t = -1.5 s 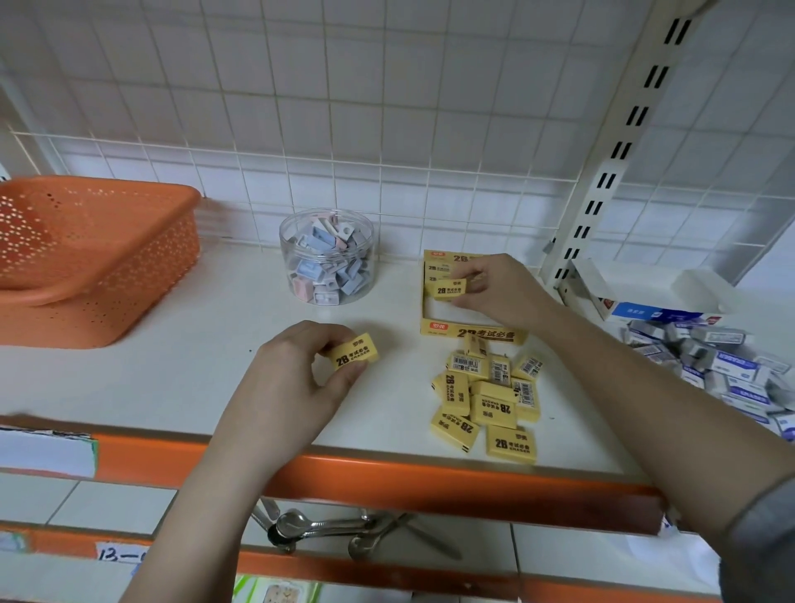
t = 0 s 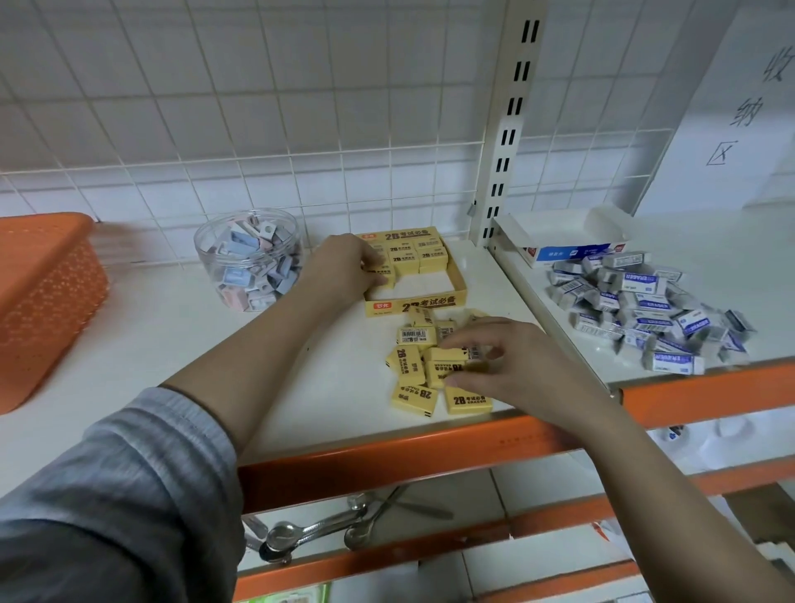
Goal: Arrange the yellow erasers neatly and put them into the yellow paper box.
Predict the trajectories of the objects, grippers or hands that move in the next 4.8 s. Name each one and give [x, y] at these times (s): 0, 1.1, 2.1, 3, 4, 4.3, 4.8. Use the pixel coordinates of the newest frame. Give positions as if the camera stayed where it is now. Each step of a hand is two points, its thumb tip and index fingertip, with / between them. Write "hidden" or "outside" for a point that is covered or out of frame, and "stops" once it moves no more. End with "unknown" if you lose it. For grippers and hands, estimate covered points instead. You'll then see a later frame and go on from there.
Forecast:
yellow 2B eraser: [447, 356] [478, 303] [486, 314] [432, 261] [406, 273] stops
yellow 2B eraser: [410, 363] [411, 367] [390, 340] [353, 324] [338, 317] [345, 302] [404, 252]
left hand: [381, 275]/[378, 257] [404, 350]/[429, 333] [387, 356]/[389, 321] [359, 341]/[349, 320] [342, 333]/[332, 316] [348, 318]/[340, 297] [405, 257]/[395, 235]
right hand: [443, 376]/[433, 340] [489, 298]/[483, 283] [486, 340]/[491, 286] [439, 249]/[447, 239] [412, 275]/[414, 264] [410, 280]/[418, 267] [463, 304]/[466, 303]

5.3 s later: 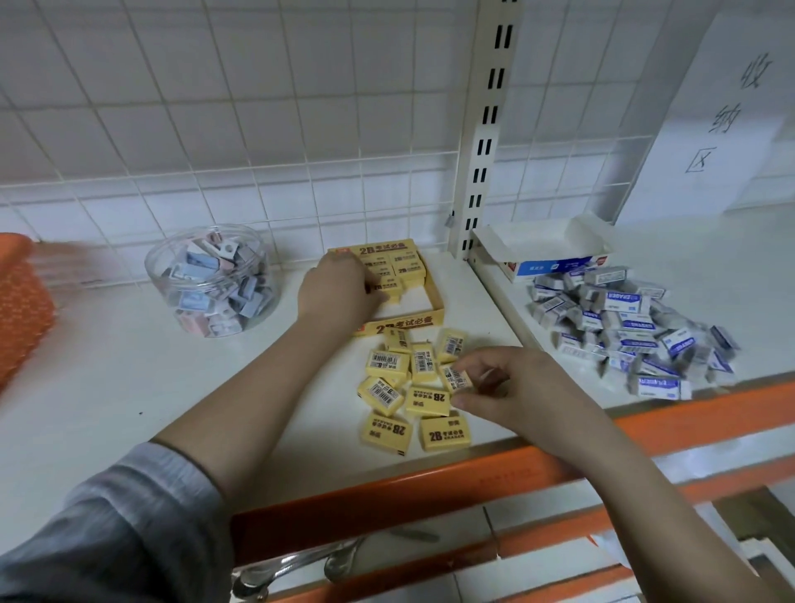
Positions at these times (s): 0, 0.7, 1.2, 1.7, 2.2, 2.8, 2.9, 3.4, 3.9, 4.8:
yellow 2B eraser: [456, 378] [464, 371] [480, 308] [424, 286] [424, 255] [413, 282] [412, 285] [413, 288] [410, 290] hidden
yellow 2B eraser: [388, 363] [387, 364] [369, 341] [340, 350] [312, 330] [313, 327] [310, 328] [305, 310] [365, 272] [414, 279]
left hand: [385, 288]/[376, 270] [389, 378]/[388, 337] [368, 344]/[366, 318] [328, 332]/[335, 328] [315, 333]/[321, 312] [314, 331]/[322, 308] [310, 328]/[318, 307] [297, 305]/[292, 290] [364, 261]/[365, 249] [421, 267]/[427, 263]
right hand: [448, 397]/[445, 369] [467, 387]/[450, 357] [490, 322]/[475, 294] [444, 268]/[422, 268] [421, 251]/[421, 248] [409, 279]/[412, 276] [407, 278]/[408, 278] [416, 292]/[409, 279] [446, 284]/[439, 290] [484, 377]/[482, 400]

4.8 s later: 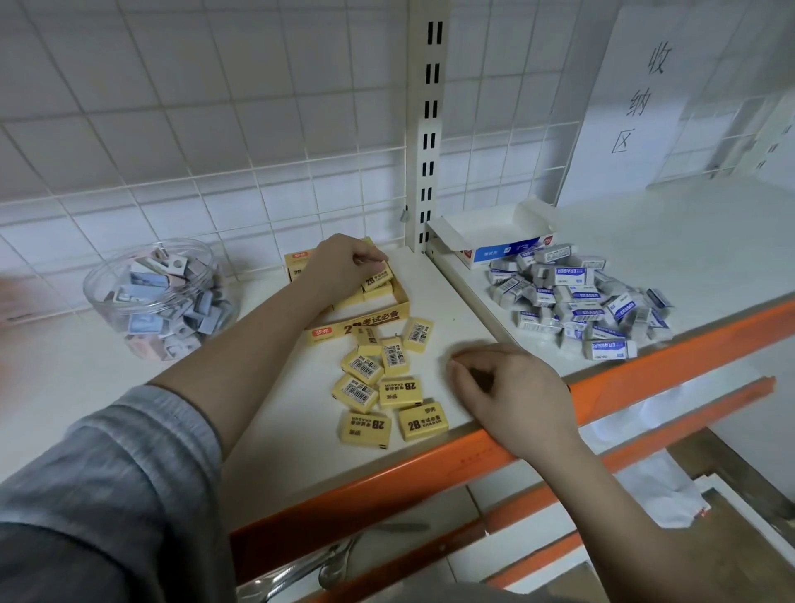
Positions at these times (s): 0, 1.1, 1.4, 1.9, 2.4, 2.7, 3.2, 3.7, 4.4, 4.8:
yellow 2B eraser: [417, 333] [417, 337] [417, 336] [422, 324] [420, 295] [405, 294] [362, 297] [317, 311] stops
yellow 2B eraser: [365, 429] [365, 429] [365, 429] [369, 426] [352, 411] [293, 351] [251, 355] [250, 352] [249, 345] [269, 333]
left hand: [382, 263]/[388, 258] [340, 314]/[348, 309] [351, 390]/[357, 380] [369, 441]/[366, 394] [361, 421]/[343, 397] [303, 363]/[279, 339] [265, 365]/[239, 334] [266, 361]/[245, 332] [258, 364]/[241, 332] [266, 343]/[239, 283]
right hand: [454, 362]/[455, 384] [434, 334]/[401, 323] [428, 336]/[398, 324] [426, 331]/[408, 307] [434, 271]/[417, 284] [413, 286]/[400, 271] [353, 286]/[341, 282] [312, 309]/[311, 305] [316, 308]/[328, 305] [278, 337]/[276, 328]

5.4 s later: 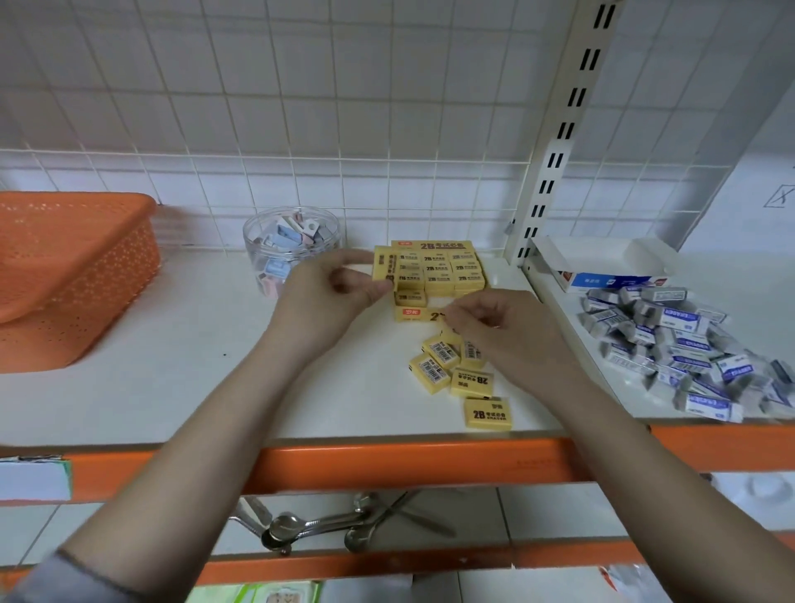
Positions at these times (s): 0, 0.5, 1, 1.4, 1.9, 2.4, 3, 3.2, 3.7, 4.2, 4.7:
yellow 2B eraser: [385, 266] [414, 281] [412, 284] stops
yellow 2B eraser: [487, 413] [484, 412] [485, 414] [489, 410] [498, 381] [523, 347] [526, 352] [533, 335] [507, 324] [477, 287] [443, 289]
yellow 2B eraser: [430, 372] [430, 372] [430, 372] [430, 372] [430, 372] [430, 375] [424, 370] [414, 337] [397, 322] [380, 323] [366, 301]
left hand: [389, 281]/[384, 258] [413, 274]/[411, 268] [406, 280]/[407, 269] [416, 291]/[412, 266] [414, 288]/[410, 278] [434, 392]/[447, 367] [433, 377]/[429, 356] [423, 349]/[422, 323] [390, 319]/[412, 301] [382, 338]/[389, 292] [372, 313]/[362, 293]
right hand: [445, 307]/[438, 312] [471, 419]/[470, 400] [481, 430]/[483, 400] [483, 421]/[481, 401] [493, 390]/[486, 371] [527, 346]/[522, 335] [531, 359]/[533, 333] [533, 347]/[537, 315] [499, 337]/[502, 314] [476, 304]/[474, 273] [442, 302]/[439, 281]

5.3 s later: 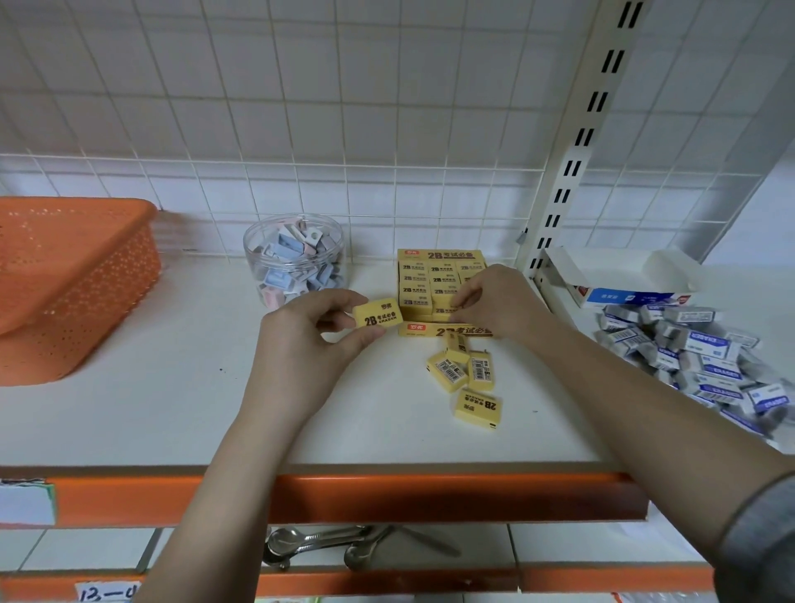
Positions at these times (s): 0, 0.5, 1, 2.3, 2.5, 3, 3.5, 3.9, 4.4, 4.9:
yellow 2B eraser: [378, 313] [446, 288] [447, 309] hidden hidden hidden [449, 307] stops
yellow 2B eraser: [478, 408] [479, 407] [496, 396] [578, 364] [583, 364] [582, 303] [527, 304] [517, 314] [482, 300] [478, 306]
yellow 2B eraser: [456, 347] [456, 347] [456, 347] [456, 349] [466, 353] [438, 299] [415, 350] [397, 362] [394, 372] [374, 361]
left hand: [383, 326]/[374, 300] [449, 293]/[435, 274] [453, 298]/[437, 275] [444, 345]/[474, 335] [452, 348]/[468, 342] [430, 304]/[436, 294] [409, 362]/[418, 332] [391, 379]/[401, 337] [395, 392]/[396, 357] [370, 373]/[362, 327]
right hand: [448, 317]/[450, 306] [473, 393]/[474, 375] [494, 408]/[493, 375] [568, 375]/[581, 343] [573, 376]/[589, 343] [568, 312]/[578, 262] [514, 304]/[524, 281] [522, 311]/[522, 287] [484, 293]/[482, 285] [476, 310]/[483, 290]

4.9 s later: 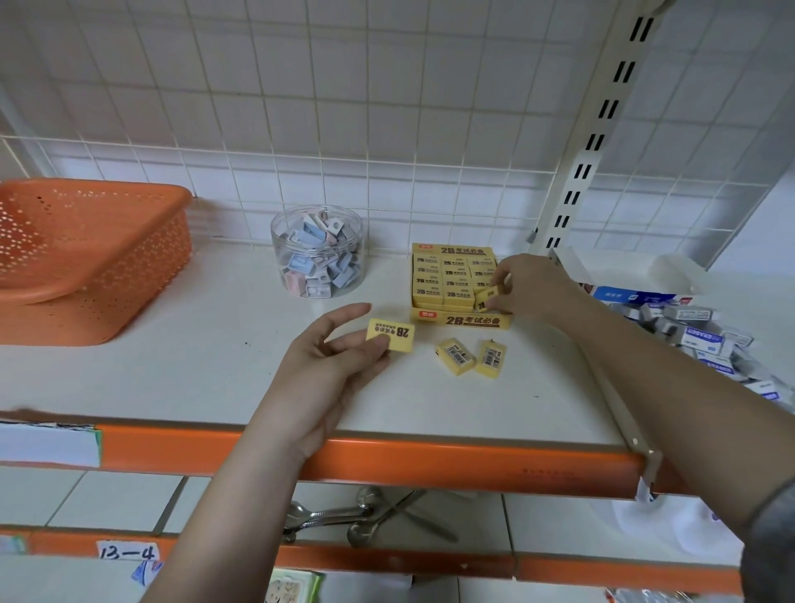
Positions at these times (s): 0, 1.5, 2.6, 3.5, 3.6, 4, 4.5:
yellow 2B eraser: [390, 334] [459, 276] [485, 293] [490, 298] stops
yellow 2B eraser: [456, 356] [456, 356] [456, 356] [440, 356] [426, 348] [380, 353] [359, 330]
yellow 2B eraser: [491, 358] [491, 358] [491, 358] [491, 358] [491, 358] [491, 360] [479, 347]
left hand: [386, 345]/[380, 306] [459, 287]/[459, 257] [484, 293]/[487, 282] [435, 355]/[437, 348] [423, 350]/[428, 341] [379, 342]/[385, 358] [356, 326]/[373, 307]
right hand: [485, 302]/[492, 284] [533, 374]/[525, 373] [543, 395]/[553, 436] [530, 391]/[539, 419] [516, 371]/[520, 382] [474, 369]/[465, 339] [490, 322]/[463, 335]

